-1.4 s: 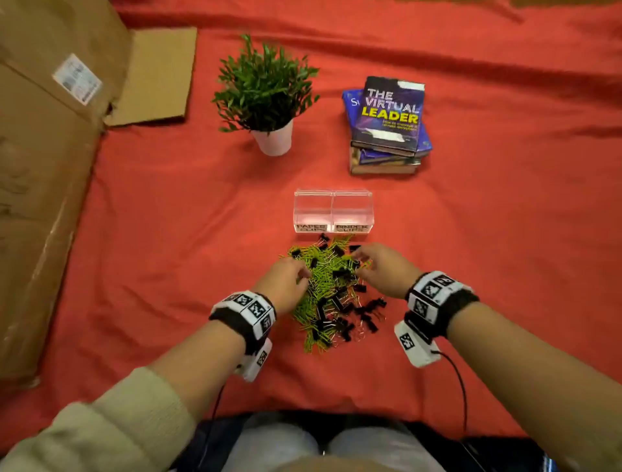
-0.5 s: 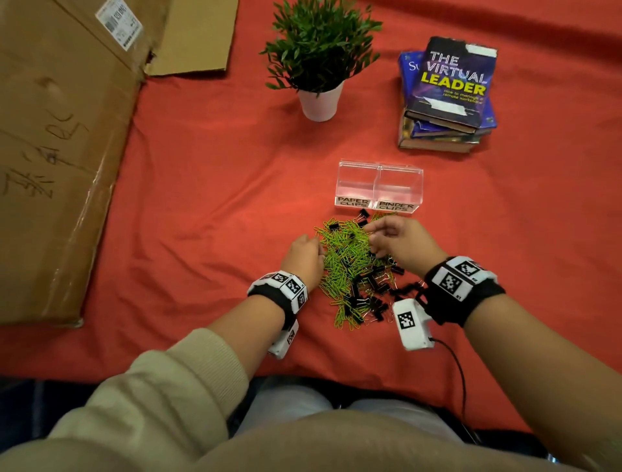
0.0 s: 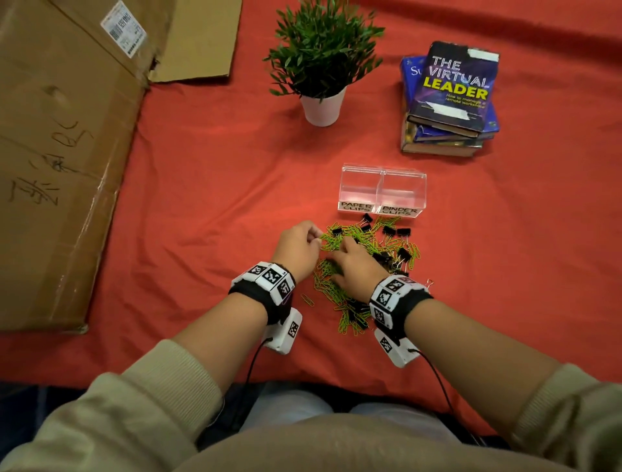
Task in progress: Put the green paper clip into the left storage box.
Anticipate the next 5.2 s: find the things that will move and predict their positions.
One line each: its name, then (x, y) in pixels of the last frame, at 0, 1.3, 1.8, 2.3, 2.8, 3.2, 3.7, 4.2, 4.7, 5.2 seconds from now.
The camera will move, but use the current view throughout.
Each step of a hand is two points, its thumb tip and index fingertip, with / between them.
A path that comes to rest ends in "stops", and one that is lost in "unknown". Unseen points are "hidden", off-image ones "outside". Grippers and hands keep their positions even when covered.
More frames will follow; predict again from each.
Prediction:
bunch of green paper clips: hidden hidden hidden (324, 266) (363, 194) hidden hidden hidden hidden hidden
bunch of green paper clips: hidden hidden hidden hidden (391, 231) (378, 178) hidden hidden hidden hidden
left hand: (317, 240)/(323, 238) (326, 280)/(331, 262) (331, 274)/(328, 262) (325, 269)/(325, 266) (359, 192)/(362, 192) (346, 198)/(350, 189) (326, 279)/(314, 251) (330, 278)/(332, 268) (327, 256)/(328, 257) (355, 185)/(358, 183)
right hand: (335, 275)/(327, 255) (354, 230)/(343, 228) (348, 281)/(342, 271) (346, 279)/(345, 272) (388, 236)/(391, 229) (379, 186)/(379, 183) (341, 257)/(327, 242) (350, 248)/(347, 245) (370, 188)/(368, 177) (340, 274)/(343, 246)

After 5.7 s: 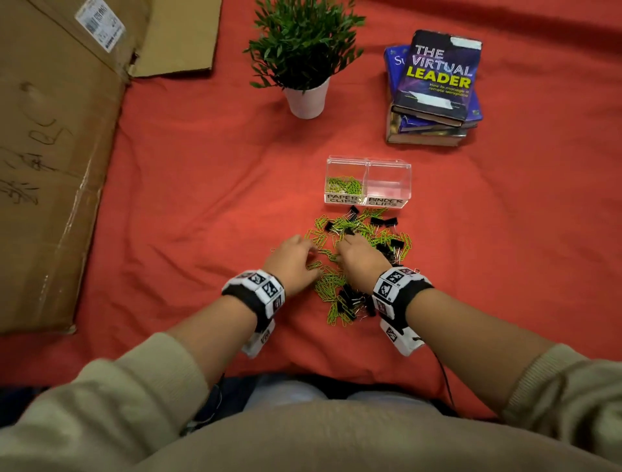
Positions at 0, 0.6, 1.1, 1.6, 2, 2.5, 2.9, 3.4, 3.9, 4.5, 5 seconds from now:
left hand: (322, 273)/(316, 255) (320, 271)/(317, 264) (308, 261)/(313, 257) (327, 212)/(330, 209) (343, 176)/(349, 173) (305, 260)/(305, 239) (309, 291)/(302, 247) (305, 277)/(307, 250) (299, 268)/(306, 262) (309, 237)/(316, 236) (346, 184)/(357, 174)
right hand: (344, 259)/(339, 254) (351, 173)/(351, 175) (322, 282)/(333, 255) (334, 264)/(336, 261) (364, 193)/(369, 188) (352, 183)/(347, 172) (319, 259)/(304, 234) (328, 279)/(323, 265) (335, 234)/(333, 233) (357, 206)/(350, 202) (367, 246)/(365, 240)

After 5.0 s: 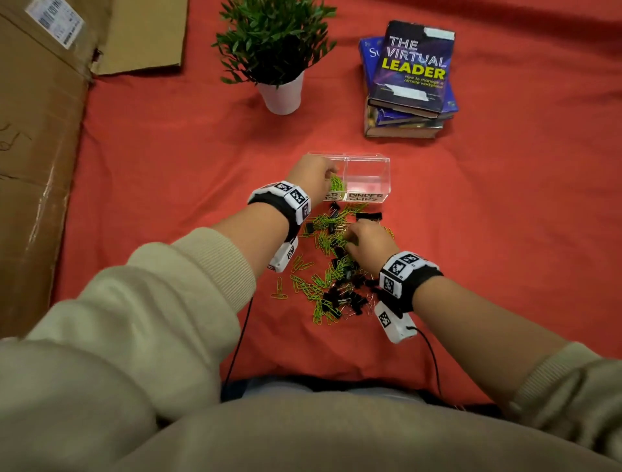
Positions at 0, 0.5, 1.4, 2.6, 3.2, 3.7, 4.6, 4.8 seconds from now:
bunch of green paper clips: hidden hidden hidden (363, 243) (385, 179) (328, 171) hidden hidden
left hand: (325, 180)/(335, 170) (311, 292)/(324, 279) (313, 245)/(314, 246) (344, 241)/(351, 229) (353, 255)/(356, 241) (333, 231)/(331, 230) (315, 229)/(314, 217) (315, 230)/(309, 222)
right hand: (349, 243)/(347, 237) (351, 228)/(352, 230) (336, 169)/(330, 163) (364, 251)/(363, 250) (388, 188)/(387, 188) (329, 174)/(330, 171) (363, 226)/(356, 223) (352, 222)/(337, 209)

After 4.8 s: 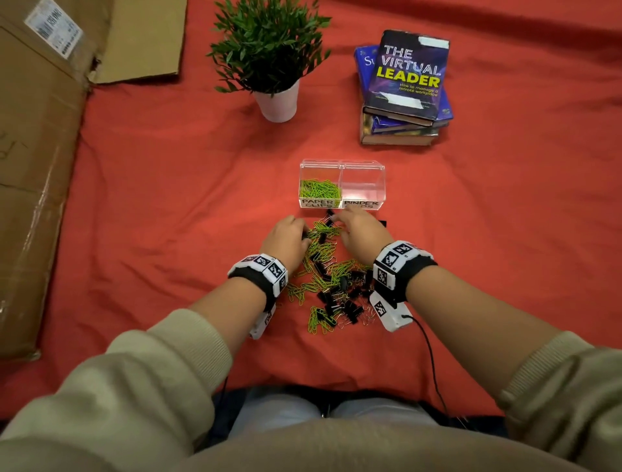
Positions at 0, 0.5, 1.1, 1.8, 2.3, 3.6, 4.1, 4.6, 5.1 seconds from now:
black binder clip: (305, 234) (297, 230) (287, 225) stops
bunch of green paper clips: hidden hidden hidden hidden hidden hidden (339, 252) (323, 178) hidden
left hand: (310, 238)/(305, 230) (307, 230)/(305, 222) (319, 246)/(325, 242) (318, 245)/(309, 224) (317, 246)/(312, 234) (318, 185)/(320, 182) (306, 254)/(303, 240) (298, 252)/(301, 251) (290, 251)/(299, 248)
right hand: (347, 230)/(332, 217) (360, 243)/(355, 242) (362, 235)/(352, 211) (337, 233)/(336, 222) (337, 237)/(337, 235) (339, 254)/(330, 244) (341, 255)/(341, 257) (327, 183)/(327, 182) (339, 226)/(331, 222)

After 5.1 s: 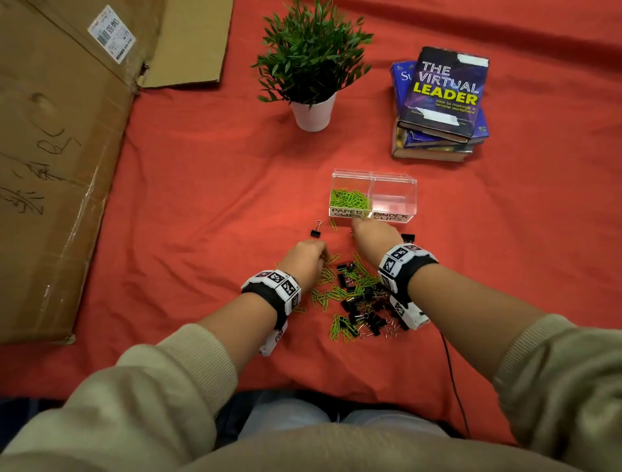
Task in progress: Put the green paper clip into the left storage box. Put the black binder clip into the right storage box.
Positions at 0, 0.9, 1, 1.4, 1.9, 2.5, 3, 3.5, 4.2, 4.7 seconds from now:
black binder clip: hidden hidden hidden hidden hidden hidden (341, 281) (330, 260) stops
bunch of green paper clips: hidden hidden hidden (328, 272) (357, 196) hidden hidden hidden hidden hidden
left hand: (317, 258)/(326, 256) (326, 277)/(323, 268) (323, 281)/(319, 271) (316, 274)/(312, 270) (314, 269)/(311, 272) (350, 186)/(353, 183) (347, 291)/(344, 284) (331, 266)/(331, 259) (291, 289)/(293, 270) (299, 306)/(295, 297)
right hand: (367, 237)/(359, 232) (330, 271)/(335, 269) (328, 276)/(331, 264) (334, 275)/(336, 270) (359, 203)/(358, 203) (371, 273)/(359, 266) (385, 261)/(383, 249) (388, 262)/(388, 256) (327, 289)/(332, 270) (323, 305)/(322, 294)

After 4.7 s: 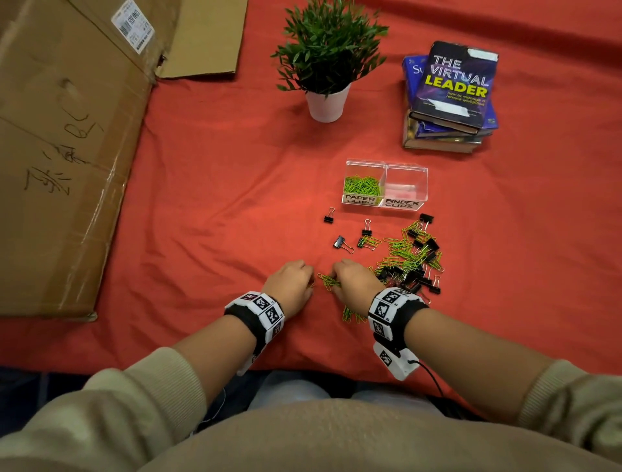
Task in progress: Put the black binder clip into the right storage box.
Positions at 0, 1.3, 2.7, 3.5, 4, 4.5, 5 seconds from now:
black binder clip: hidden hidden (366, 242) (369, 243) (366, 241) (360, 243) (344, 238)
left hand: (313, 287)/(309, 279) (354, 177)/(355, 179) (312, 266)/(323, 263) (325, 279)/(317, 269) (311, 278)/(323, 270) (324, 238)/(340, 243) (351, 239)/(349, 253)
right hand: (336, 287)/(335, 277) (375, 240)/(379, 240) (366, 233)/(379, 241) (374, 237)/(364, 238) (374, 239)/(365, 234) (365, 239)/(359, 232) (382, 231)/(376, 223)

